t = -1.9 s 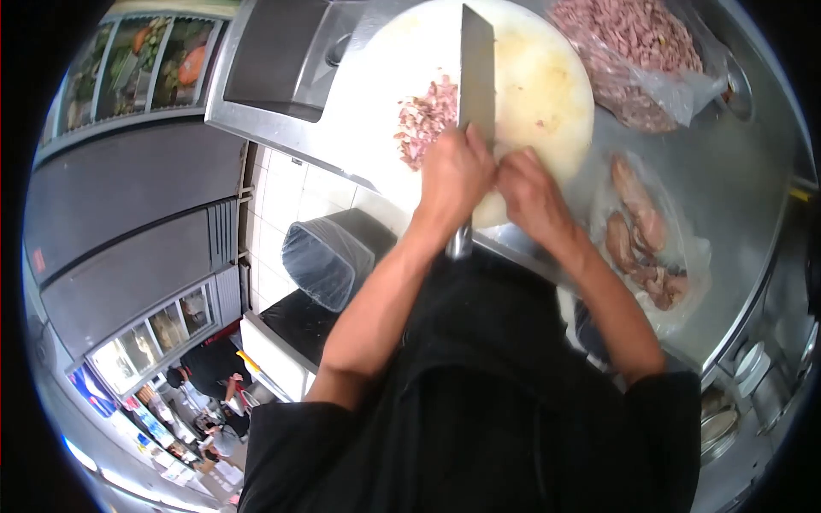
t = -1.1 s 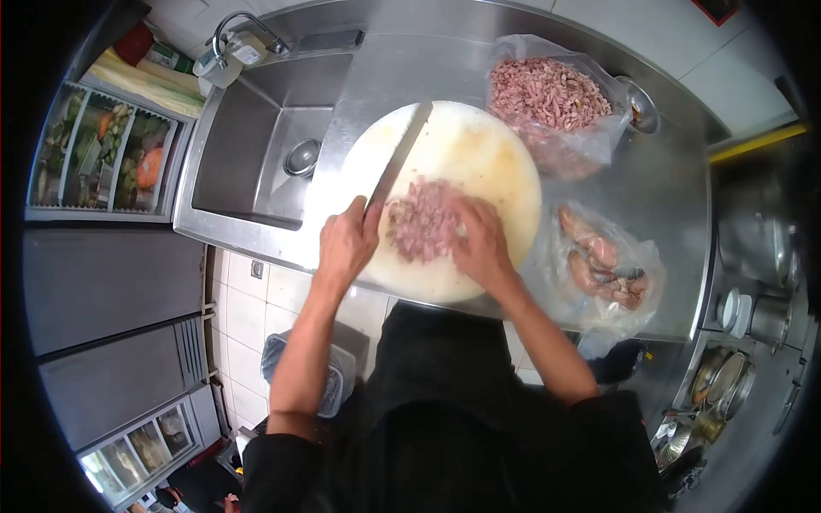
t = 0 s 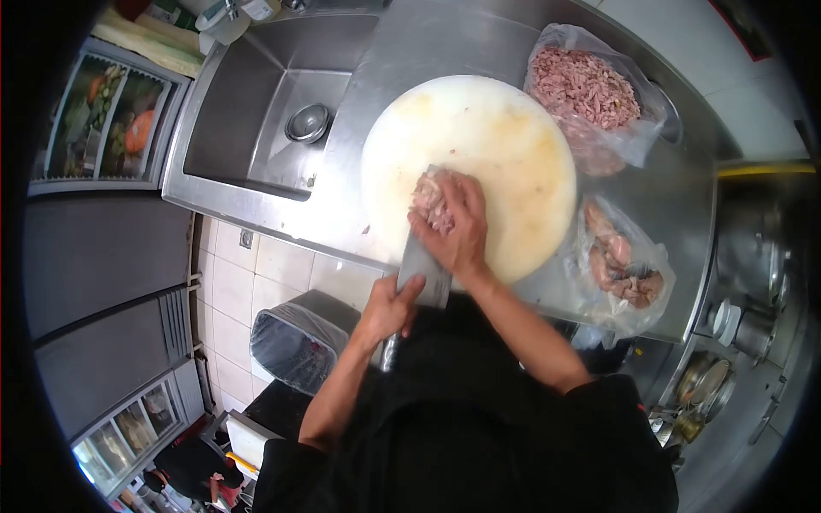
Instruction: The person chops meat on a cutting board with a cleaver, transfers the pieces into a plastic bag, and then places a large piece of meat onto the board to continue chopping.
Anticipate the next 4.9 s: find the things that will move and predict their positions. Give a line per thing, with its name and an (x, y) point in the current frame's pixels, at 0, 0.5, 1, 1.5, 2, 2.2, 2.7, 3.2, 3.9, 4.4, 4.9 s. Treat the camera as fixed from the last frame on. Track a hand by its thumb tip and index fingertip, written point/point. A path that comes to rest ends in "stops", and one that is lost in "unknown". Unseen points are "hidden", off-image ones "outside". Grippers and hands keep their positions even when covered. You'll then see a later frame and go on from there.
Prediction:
steel cleaver: (425, 263) (557, 179) (606, 133) (480, 189) (404, 237) (403, 242) (407, 263) (404, 260) (405, 263) (336, 301) (365, 279)
handful of chopped meat: (434, 203) (583, 115) hidden hidden hidden hidden hidden hidden hidden hidden hidden
large long piece of meat: (613, 276) (613, 276) (613, 276) (613, 276) (613, 276) (613, 276) (614, 276) (682, 283) (712, 175) (475, 179) (477, 180)
left hand: (422, 275)/(422, 293) (560, 185)/(553, 201) (600, 143)/(594, 152) (472, 225)/(461, 236) (396, 278)/(393, 290) (394, 282)/(389, 290) (401, 301)/(398, 313) (400, 298)/(399, 309) (403, 301)/(400, 308) (349, 336)/(357, 341) (374, 317)/(380, 328)
right hand: (412, 219)/(440, 179) (563, 117)/(595, 95) (596, 67)/(598, 57) (645, 76)/(642, 84) (617, 306)/(634, 279) (645, 309)/(660, 290) (619, 295)/(618, 281) (659, 308)/(663, 295) (678, 202)/(666, 197) (469, 195)/(478, 158) (509, 200)/(513, 145)

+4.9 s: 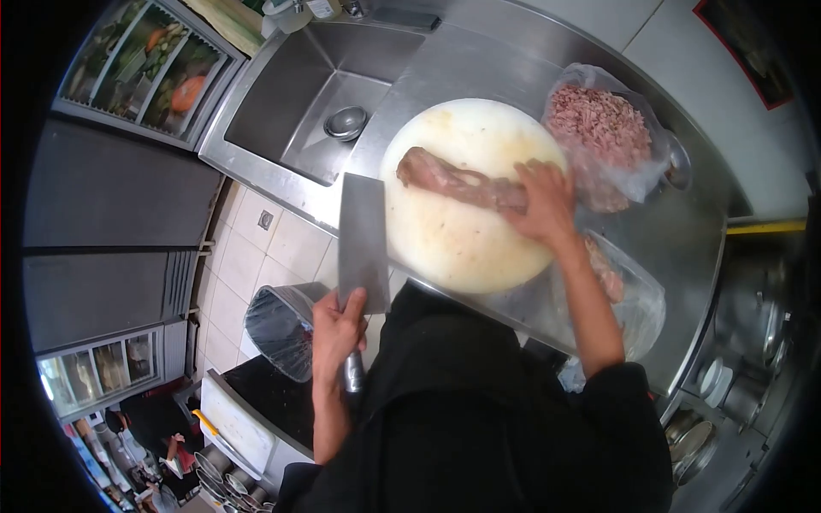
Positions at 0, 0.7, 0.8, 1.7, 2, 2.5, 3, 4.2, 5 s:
steel cleaver: (363, 253) (365, 260) (370, 264) (414, 217) (412, 225) (454, 158) (436, 195) (457, 150) (434, 201)
large long piece of meat: (477, 187) (514, 211) (514, 216) (502, 213) (506, 212) (520, 211) stops
left hand: (363, 287)/(366, 301) (369, 295)/(371, 305) (375, 299)/(376, 312) (392, 267)/(379, 271) (388, 271)/(375, 276) (441, 197)/(427, 202) (410, 235)/(393, 247) (438, 178)/(422, 193) (414, 240)/(400, 249)
right hand: (507, 214)/(518, 165) (460, 232)/(451, 196) (464, 235)/(455, 202) (442, 224)/(444, 208) (442, 223)/(444, 210) (445, 224)/(446, 210) (446, 220)/(451, 203) stops

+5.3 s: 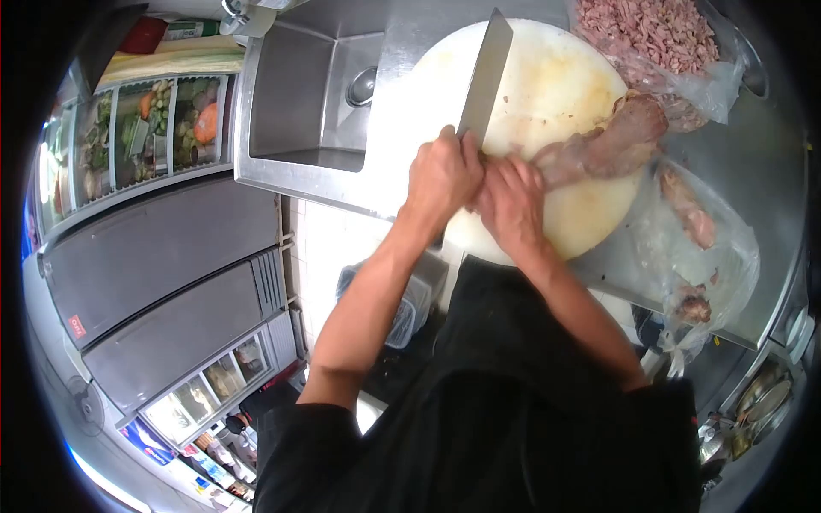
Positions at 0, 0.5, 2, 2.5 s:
steel cleaver: (481, 92) (465, 176) (498, 79) (479, 166)
left hand: (472, 131)/(459, 151) (445, 228)/(428, 248) (486, 124)/(471, 140) (460, 223)/(445, 234)
right hand: (484, 192)/(482, 167) (486, 185)/(485, 165) (494, 183)/(494, 164) (496, 178)/(499, 162)

